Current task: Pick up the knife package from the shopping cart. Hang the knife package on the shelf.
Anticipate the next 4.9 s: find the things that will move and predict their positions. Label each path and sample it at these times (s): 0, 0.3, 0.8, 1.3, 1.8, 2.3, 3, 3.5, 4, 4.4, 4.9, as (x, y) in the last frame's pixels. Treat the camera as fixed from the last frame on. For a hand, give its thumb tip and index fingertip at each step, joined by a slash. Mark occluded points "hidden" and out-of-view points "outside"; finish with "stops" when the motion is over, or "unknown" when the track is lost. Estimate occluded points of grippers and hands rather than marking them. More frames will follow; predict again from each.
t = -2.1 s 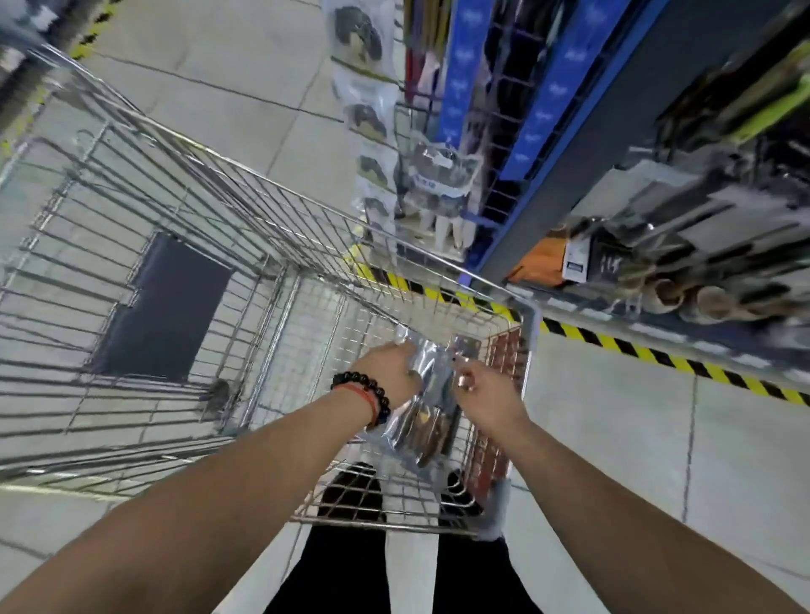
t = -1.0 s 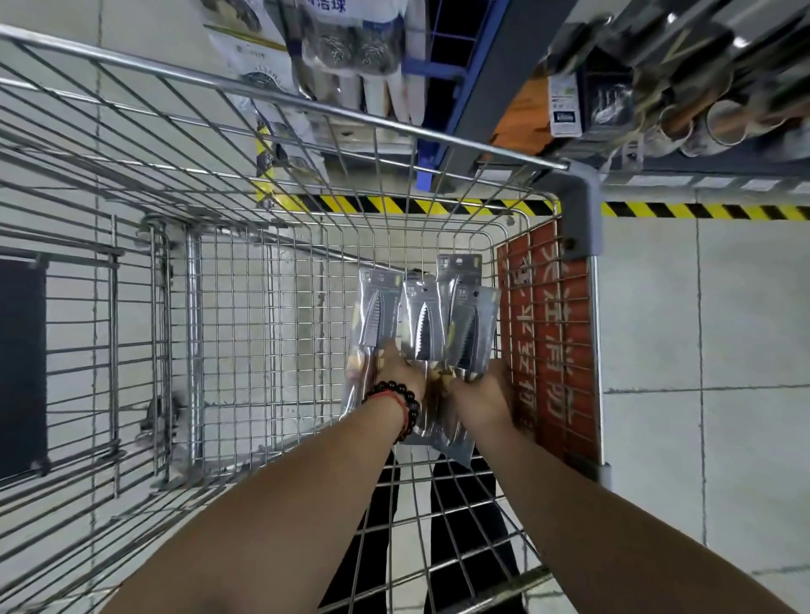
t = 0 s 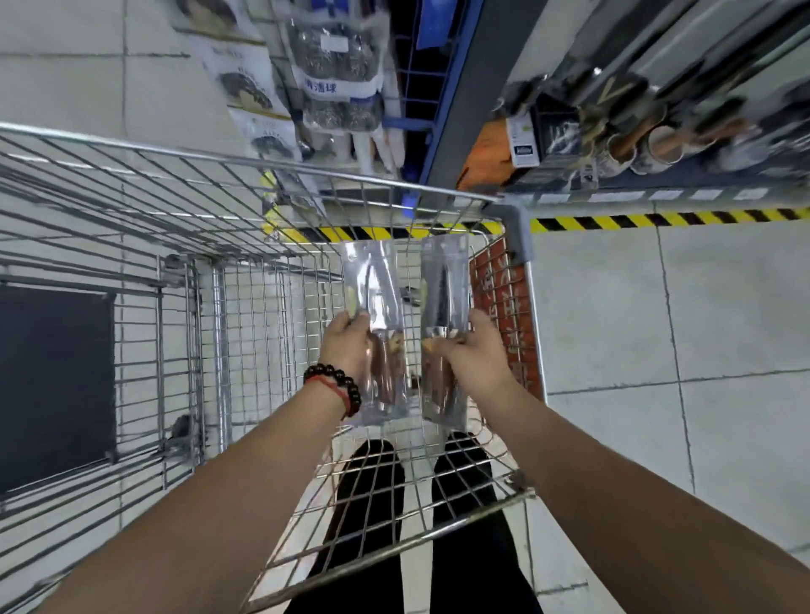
wood-handled knife in gray package: (377, 332) (470, 291) hidden hidden hidden outside outside outside outside outside outside
wood-handled knife in gray package: (445, 332) (616, 250) hidden hidden outside outside outside outside outside outside outside
left hand: (366, 309)/(368, 311) (464, 210)/(448, 214) unknown
right hand: (428, 345)/(446, 321) (600, 243)/(629, 222) unknown

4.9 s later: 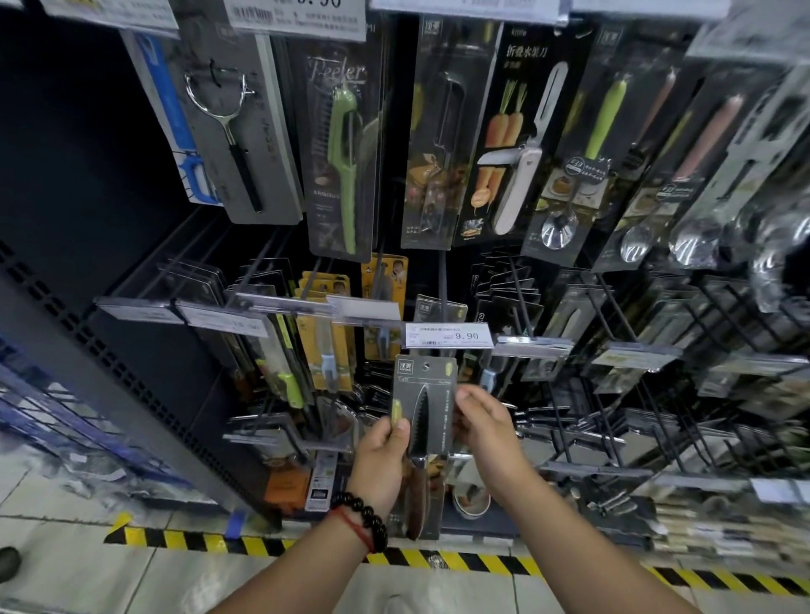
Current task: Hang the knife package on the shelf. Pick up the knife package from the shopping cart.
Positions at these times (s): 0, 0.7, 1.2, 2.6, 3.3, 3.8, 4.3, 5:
wood-handled knife in gray package: (420, 449) (433, 404) (433, 392) (431, 396) (429, 374) stops
left hand: (405, 417)/(407, 446) (393, 347)/(373, 295) (378, 331)/(368, 295) (374, 335)/(367, 298) (374, 414)/(378, 362) (327, 573)/(331, 518) outside outside
right hand: (449, 392)/(438, 397) (456, 354)/(446, 359) (454, 346)/(447, 331) (453, 348)/(444, 351) (456, 408)/(453, 400) (402, 566)/(407, 534) outside outside

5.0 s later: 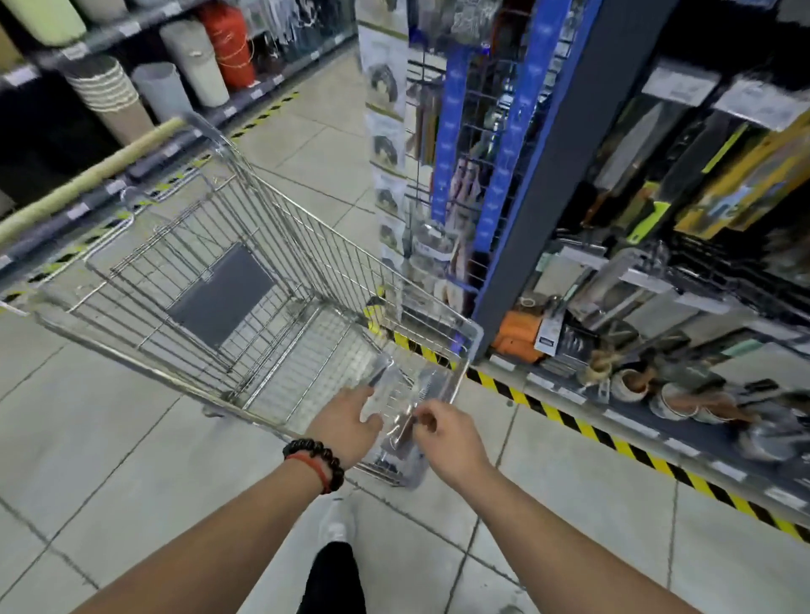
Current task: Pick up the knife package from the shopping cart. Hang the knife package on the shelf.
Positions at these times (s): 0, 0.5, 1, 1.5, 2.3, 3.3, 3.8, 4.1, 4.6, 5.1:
wood-handled knife in gray package: (372, 384) (372, 384) (367, 392) (360, 384) (424, 284) outside outside (809, 242) (771, 243) (797, 247)
wood-handled knife in gray package: (415, 413) (415, 413) (408, 399) (410, 409) (508, 328) outside outside outside outside outside
left hand: (379, 416)/(375, 398) (354, 381)/(356, 376) (370, 401)/(360, 396) (363, 396)/(352, 385) (428, 266)/(427, 282) outside outside outside outside/(776, 224) outside
right hand: (417, 427)/(411, 419) (395, 397)/(394, 394) (385, 393)/(417, 410) (393, 429)/(421, 419) (474, 334)/(503, 328) outside outside outside outside outside

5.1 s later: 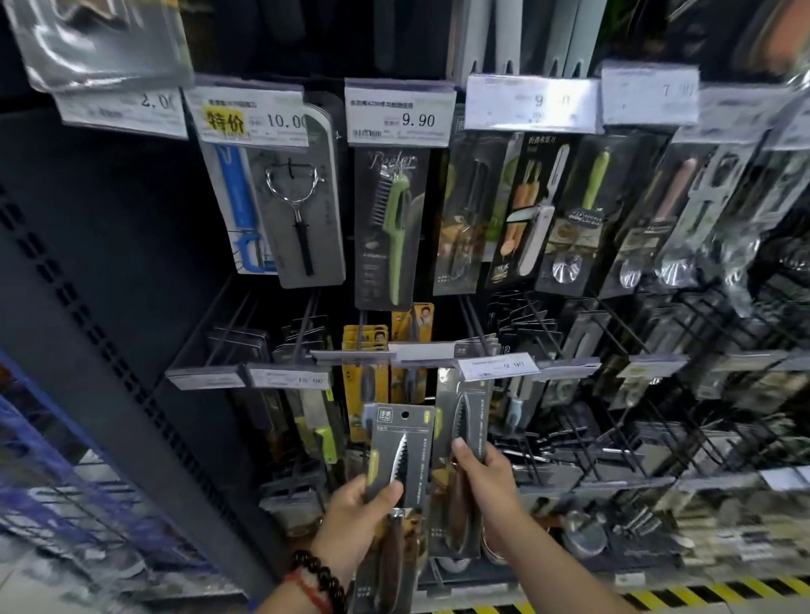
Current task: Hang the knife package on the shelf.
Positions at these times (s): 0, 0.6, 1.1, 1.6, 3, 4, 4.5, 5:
wood-handled knife in gray package: (395, 509) (423, 487) (427, 482) (451, 472) (483, 440) (481, 432) (480, 440) (473, 412)
wood-handled knife in gray package: (458, 458) (485, 438) (473, 410) (479, 405) hidden hidden hidden hidden
left hand: (403, 482)/(405, 482) (429, 461)/(430, 469) (429, 461)/(433, 457) (453, 453)/(455, 454) (433, 375)/(424, 332) (428, 371)/(425, 331) stops
right hand: (450, 439)/(449, 446) (482, 412)/(477, 411) (468, 395)/(465, 388) (493, 416)/(490, 422) (492, 384)/(489, 399) (494, 378)/(483, 382) (493, 382)/(493, 405) (484, 366)/(483, 373)

